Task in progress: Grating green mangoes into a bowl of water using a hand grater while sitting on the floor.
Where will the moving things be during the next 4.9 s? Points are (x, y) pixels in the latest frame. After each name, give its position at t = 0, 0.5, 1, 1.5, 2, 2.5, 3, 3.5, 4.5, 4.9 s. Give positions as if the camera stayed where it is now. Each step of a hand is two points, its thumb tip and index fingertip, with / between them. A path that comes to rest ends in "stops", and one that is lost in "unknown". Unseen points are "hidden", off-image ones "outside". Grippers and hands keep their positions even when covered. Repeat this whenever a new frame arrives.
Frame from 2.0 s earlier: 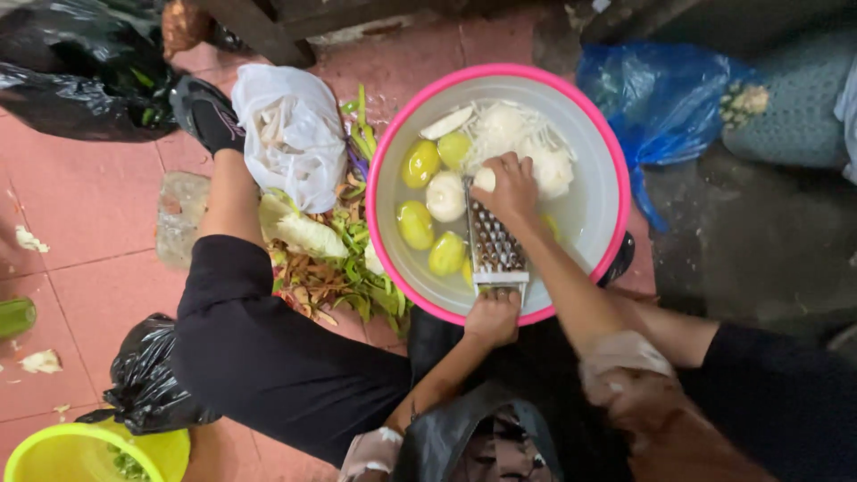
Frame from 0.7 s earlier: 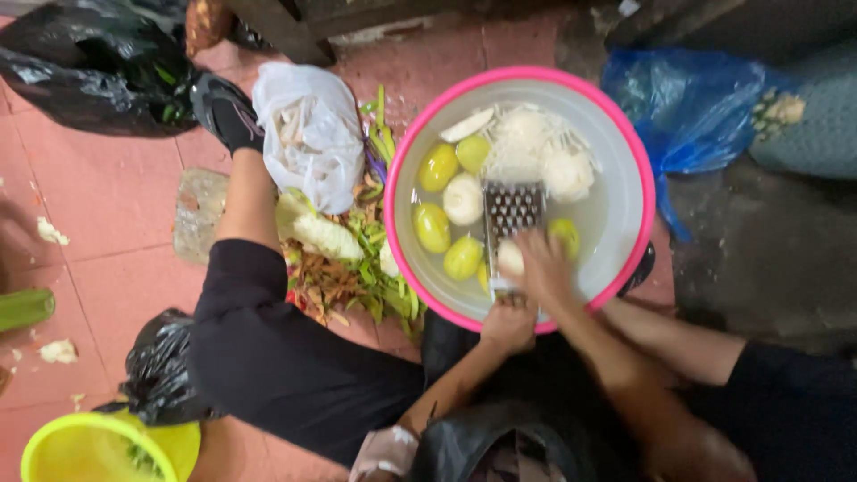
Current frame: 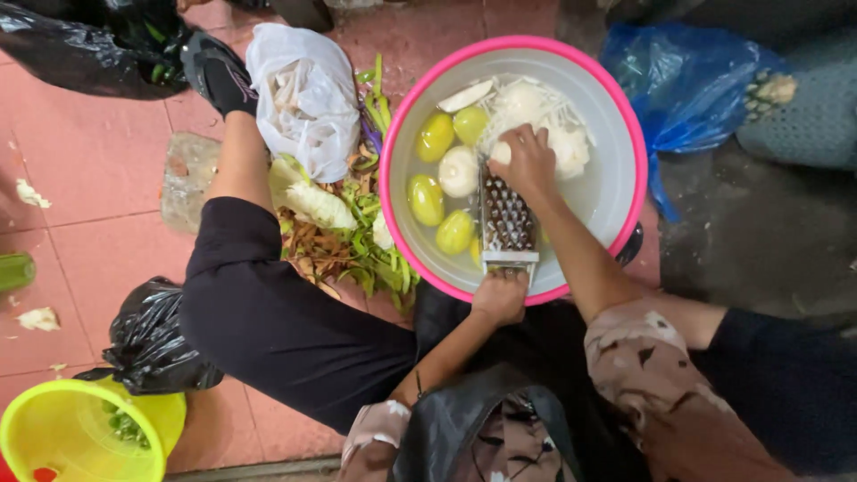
metal hand grater: (508, 224) (505, 221) (505, 230) (508, 231) (513, 210) (504, 206) (507, 225) stops
peeled white vegetable piece: (502, 154) (500, 170) (497, 186) (501, 210) (510, 239) (505, 250) (509, 178) (502, 163) (503, 197) (494, 193)
right hand: (487, 167)/(502, 140) (485, 168)/(500, 154) (479, 183)/(496, 171) (483, 210)/(502, 195) (494, 237)/(511, 218) (491, 251)/(503, 229) (497, 174)/(508, 164) (491, 157)/(503, 152) (487, 191)/(502, 188) (480, 183)/(492, 179)

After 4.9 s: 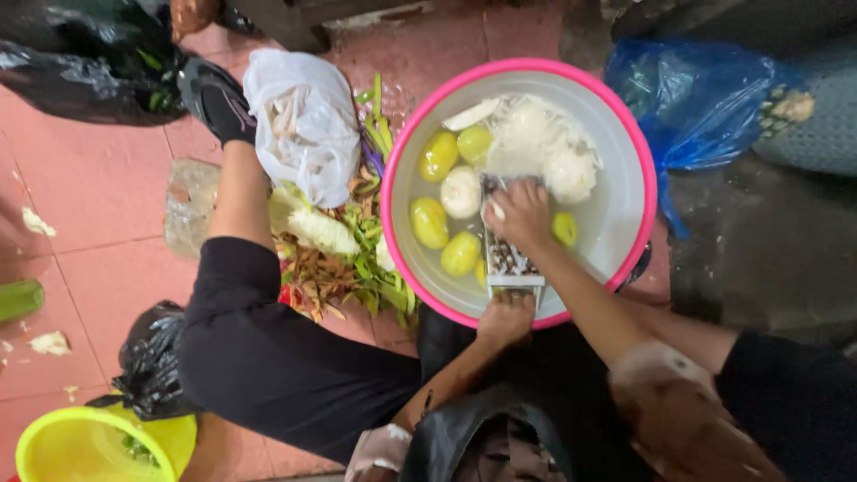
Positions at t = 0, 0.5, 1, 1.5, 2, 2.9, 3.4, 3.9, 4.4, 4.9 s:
metal hand grater: (512, 246) (512, 227) (508, 242) (510, 217) (509, 233) (504, 221) (509, 232) stops
peeled white vegetable piece: (499, 212) (526, 274) (496, 185) (502, 231) (523, 171) (523, 249) (514, 168) (509, 170) (508, 188) (510, 205)
right hand: (486, 202)/(498, 198) (510, 271)/(522, 264) (485, 176)/(495, 176) (493, 219)/(500, 218) (525, 149)/(527, 151) (501, 259)/(516, 237) (498, 170)/(520, 155) (492, 170)/(506, 160) (488, 189)/(499, 182) (496, 207)/(505, 203)

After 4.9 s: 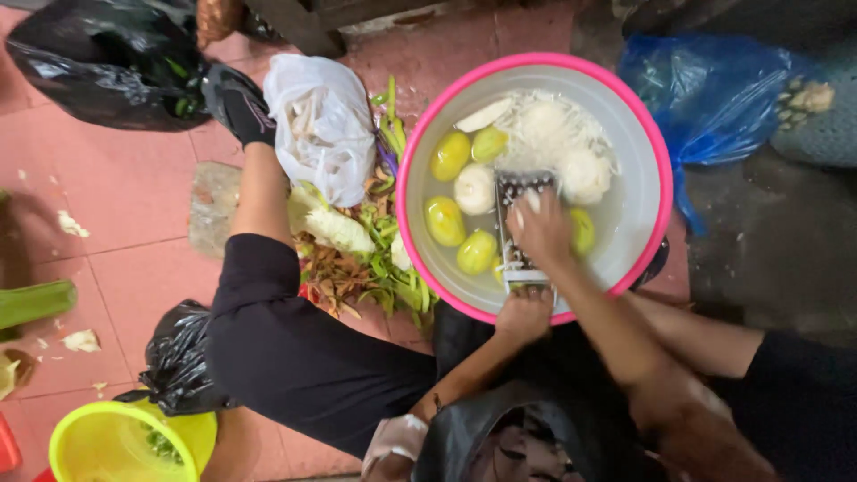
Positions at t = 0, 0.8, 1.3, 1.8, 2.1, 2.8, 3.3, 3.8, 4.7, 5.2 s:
peeled white vegetable piece: (528, 205) (528, 204) (531, 176) (530, 162) (516, 268) (527, 183) (529, 213) (535, 250) (541, 209) (541, 209)
left hand: (543, 305)/(540, 297) (545, 303)/(541, 299) (544, 306)/(539, 297) (542, 302)/(539, 299) (542, 303)/(538, 299) (540, 303)/(537, 301) (544, 310)/(541, 306) (554, 310)/(551, 301) (256, 178)/(203, 160) outside
right hand: (513, 207)/(523, 203) (514, 203)/(526, 199) (518, 170)/(531, 162) (522, 159)/(530, 158) (509, 260)/(521, 253) (520, 174)/(531, 173) (517, 199)/(528, 198) (531, 230)/(544, 224) (624, 76)/(622, 41) unknown

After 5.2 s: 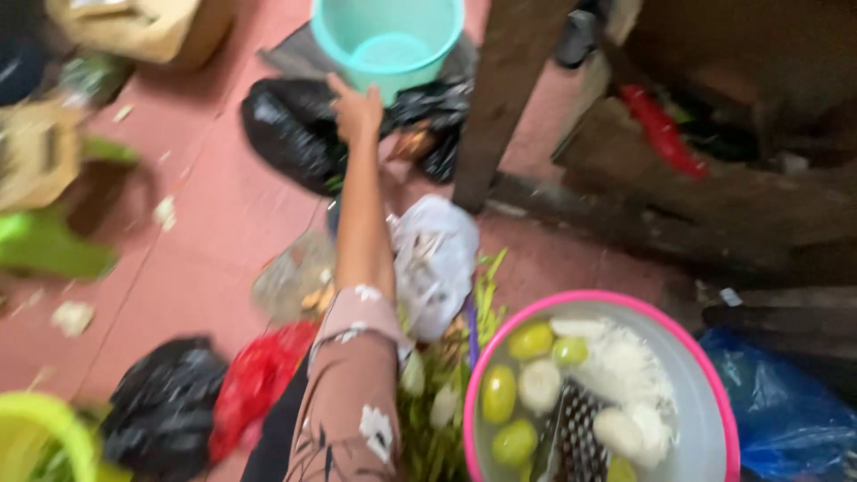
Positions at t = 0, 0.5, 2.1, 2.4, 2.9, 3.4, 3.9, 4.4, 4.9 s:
turquoise plastic colander: (388, 29) (375, 35) (598, 300) (595, 303) (592, 298) (588, 288) (589, 293) (590, 297) (597, 295)
peeled yellow-green mango: (530, 341) (530, 341) (681, 422) (690, 339) (581, 354) (591, 338) (593, 344) (595, 347) (603, 344)
peeled yellow-green mango: (498, 394) (498, 394) (498, 394) (498, 394) (498, 394) (547, 405) (604, 418) (685, 431) (664, 366)
left hand: (371, 89)/(339, 63) (396, 110)/(396, 109) (525, 375)/(525, 372) (514, 374)/(527, 362) (522, 364)/(519, 370) (522, 369)/(516, 372) (523, 366)/(517, 369) (523, 366)/(517, 371) (528, 370)/(529, 369)

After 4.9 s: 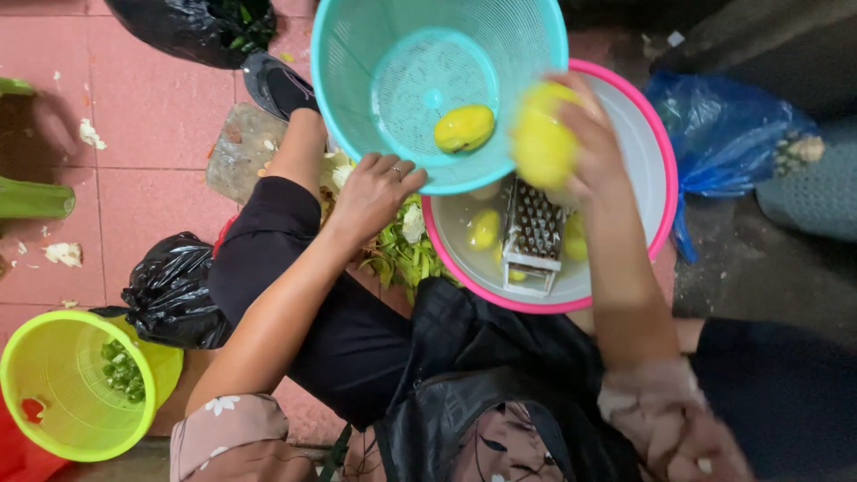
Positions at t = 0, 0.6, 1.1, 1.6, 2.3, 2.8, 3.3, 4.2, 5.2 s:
turquoise plastic colander: (439, 75) (424, 84) (435, 84) (438, 89) (449, 92) (446, 92) (448, 101) (442, 96) (443, 93)
peeled yellow-green mango: (463, 129) (467, 122) (452, 90) (450, 99) (456, 93) (454, 93) (455, 101) (465, 74) (464, 79)
peeled yellow-green mango: hidden (534, 144) (541, 132) (598, 150) (447, 164) (450, 171) stops
peeled yellow-green mango: (545, 134) (408, 79) (416, 63) (409, 80) (398, 82) (400, 83) (402, 100) (424, 86) (410, 91)
peeled yellow-green mango: (485, 229) (485, 229) (485, 229) (485, 229) (485, 229) (480, 248) (476, 268) (464, 118) (438, 131)
peeled yellow-green mango: (574, 238) (574, 238) (574, 238) (574, 238) (574, 238) (574, 238) (574, 238) (574, 238) (621, 203)
left hand: (413, 183)/(415, 181) (412, 193)/(416, 197) (421, 195)/(420, 200) (417, 200)/(417, 205) (423, 203)/(422, 201) stops
right hand: (561, 104)/(549, 86) (538, 148)/(545, 137) (524, 141)/(537, 120) (613, 146)/(604, 118) (568, 214)/(588, 200) (471, 242)/(467, 231) (451, 238)/(452, 239) (601, 180)/(596, 178) (611, 194)/(624, 165)

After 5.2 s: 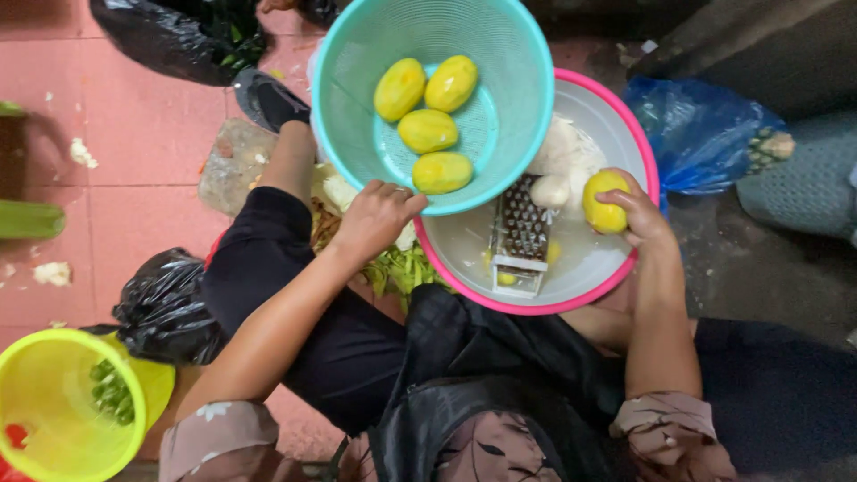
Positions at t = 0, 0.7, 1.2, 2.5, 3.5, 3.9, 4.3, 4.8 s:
peeled yellow-green mango: (427, 130) (434, 126) (426, 133) (415, 116) (420, 132) (428, 133) (447, 127) (421, 131)
peeled yellow-green mango: (607, 199) (401, 145) (392, 162) (396, 153) (390, 162) (395, 164) (406, 162) (395, 165)
peeled yellow-green mango: (553, 250) (553, 250) hidden (430, 125) (477, 115) (475, 120) stops
peeled yellow-green mango: (499, 272) (499, 272) (499, 272) (499, 272) (487, 270) (483, 269) (492, 260) (457, 158)
right hand: (598, 193)/(609, 165) (553, 267)/(556, 243) (545, 278)/(552, 249) (513, 220)/(510, 226) (494, 266)/(495, 249) (461, 270)/(480, 253) (479, 250)/(479, 239) (576, 128)/(545, 115)

